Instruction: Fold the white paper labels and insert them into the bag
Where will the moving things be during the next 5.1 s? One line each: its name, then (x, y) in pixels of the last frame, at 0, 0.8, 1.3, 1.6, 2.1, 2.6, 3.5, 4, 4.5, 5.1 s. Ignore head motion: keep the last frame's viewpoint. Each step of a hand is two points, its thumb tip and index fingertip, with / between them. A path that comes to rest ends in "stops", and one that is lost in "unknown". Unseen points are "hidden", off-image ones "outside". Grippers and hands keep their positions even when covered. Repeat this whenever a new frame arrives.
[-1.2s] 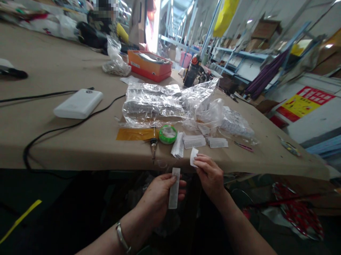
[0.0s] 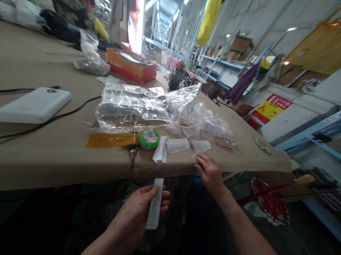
white paper label: (155, 204) (150, 205) (149, 206) (153, 210) (150, 217) (151, 225) (139, 216) (136, 192) (130, 182) (131, 180)
left hand: (162, 189)/(163, 189) (157, 191)/(156, 190) (158, 190)/(159, 191) (161, 192)/(165, 195) (163, 199)/(163, 209) (163, 203)/(164, 216) (150, 197)/(154, 201) (142, 193)/(145, 197) (129, 181)/(133, 184) (129, 177)/(133, 180)
right hand: (196, 165)/(195, 157) (156, 219)/(149, 222) (155, 223)/(148, 221) (165, 192)/(166, 187) (157, 197)/(158, 194) (157, 211)/(153, 203) (150, 193)/(150, 183) (139, 186)/(140, 190) (134, 179)/(135, 183) (135, 176)/(135, 180)

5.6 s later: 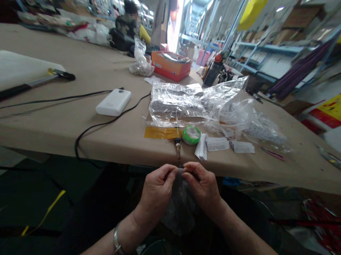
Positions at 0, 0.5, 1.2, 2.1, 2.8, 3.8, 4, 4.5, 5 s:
white paper label: hidden (204, 150) (196, 188) (194, 195) (198, 199) (195, 212) (188, 209) (178, 212) (187, 211)
left hand: (177, 171)/(180, 174) (176, 179)/(178, 177) (204, 176)/(205, 177) (198, 182)/(200, 184) (202, 185)/(204, 186) (204, 196)/(201, 195) (193, 190)/(192, 192) (187, 195)/(185, 194) (193, 197)/(191, 195)
right hand: (185, 174)/(184, 171) (208, 164)/(203, 155) (211, 172)/(212, 156) (214, 163)/(214, 157) (226, 168)/(222, 168) (206, 222)/(195, 222) (202, 164)/(199, 149) (223, 145)/(220, 146) (240, 167)/(238, 157)

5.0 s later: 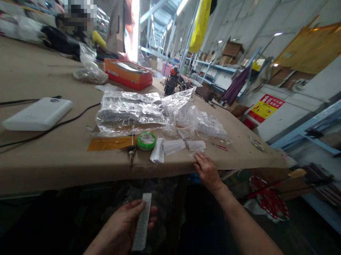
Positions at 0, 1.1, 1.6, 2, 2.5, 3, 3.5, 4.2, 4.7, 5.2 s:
white paper label: (142, 222) (144, 214) (145, 219) (145, 227) (145, 236) (142, 226) (140, 225) (136, 226) (132, 228) (127, 224)
left hand: (150, 205)/(149, 203) (150, 198)/(149, 199) (151, 199)/(155, 200) (155, 207)/(160, 213) (157, 217)/(160, 225) (153, 208)/(155, 220) (151, 208)/(153, 214) (146, 208)/(149, 213) (144, 207)/(145, 225) (139, 204)/(140, 217)
right hand: (194, 164)/(193, 155) (149, 225)/(142, 227) (157, 202)/(157, 194) (152, 198)/(156, 203) (160, 228)/(146, 216) (152, 207)/(148, 190) (149, 207)/(145, 193) (143, 210)/(140, 194) (136, 216)/(128, 205) (134, 206)/(132, 197)

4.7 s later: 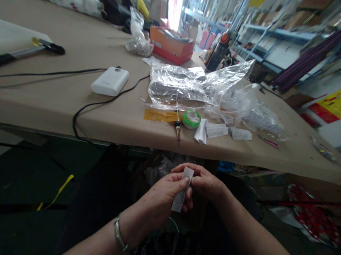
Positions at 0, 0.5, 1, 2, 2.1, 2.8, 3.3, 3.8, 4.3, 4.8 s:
white paper label: (182, 190) (178, 185) (178, 168) (178, 149) (179, 149) (179, 151) hidden hidden hidden hidden
white paper label: hidden hidden hidden hidden hidden hidden (202, 134) (199, 163) (191, 171) (195, 171)
left hand: (192, 177)/(192, 191) (188, 173)/(188, 184) (186, 166)/(185, 177) (177, 148)/(180, 152) (177, 147)/(179, 152) (177, 151)/(179, 155) (173, 162)/(177, 161) (205, 154)/(204, 159) (197, 161)/(197, 162) (201, 165)/(203, 164)
right hand: (187, 182)/(177, 171) (184, 173)/(179, 165) (181, 161)/(182, 165) (181, 148)/(181, 151) (181, 148)/(180, 151) (181, 152)/(180, 151) (207, 146)/(204, 140) (205, 177)/(199, 173) (214, 148)/(213, 139) (200, 184)/(194, 184)

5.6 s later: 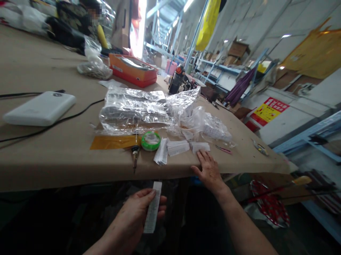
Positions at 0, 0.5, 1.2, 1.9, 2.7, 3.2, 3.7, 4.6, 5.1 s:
white paper label: (153, 208) (155, 207) (149, 208) (152, 220) (150, 231) (143, 227) (140, 226) (132, 220) (131, 216)
white paper label: (201, 148) (182, 180) (143, 223) hidden hidden hidden hidden hidden hidden
left hand: (160, 192)/(160, 192) (160, 192)/(162, 193) (155, 192)/(155, 195) (162, 199)/(164, 207) (162, 211)/(163, 225) (156, 209)/(157, 217) (151, 205)/(154, 212) (143, 200)/(145, 207) (137, 199)/(143, 197)
right hand: (192, 165)/(197, 152) (188, 189)/(184, 188) (153, 220)/(147, 222) (158, 196)/(162, 200) (156, 217)/(150, 207) (152, 208)/(148, 195) (151, 201)/(151, 193) (139, 194)/(141, 195) outside/(148, 197)

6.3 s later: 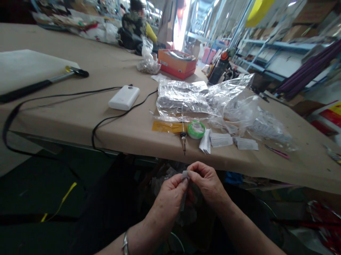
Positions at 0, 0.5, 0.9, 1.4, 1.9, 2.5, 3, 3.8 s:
white paper label: (185, 180) (185, 161) (185, 159) (184, 156) hidden hidden hidden hidden
white paper label: hidden hidden hidden hidden (206, 141) (215, 157) (203, 181) (205, 184)
left hand: (192, 178)/(194, 188) (184, 161)/(187, 164) (183, 159)/(186, 162) (182, 156)/(186, 159) (178, 168)/(180, 166) (205, 170)/(205, 174) (207, 171)/(208, 172) (208, 176)/(210, 175)
right hand: (187, 172)/(189, 176) (187, 159)/(188, 162) (187, 158)/(187, 160) (188, 156)/(187, 158) (206, 162)/(203, 157) (218, 170)/(211, 167) (215, 158)/(219, 142) (206, 194)/(200, 195)

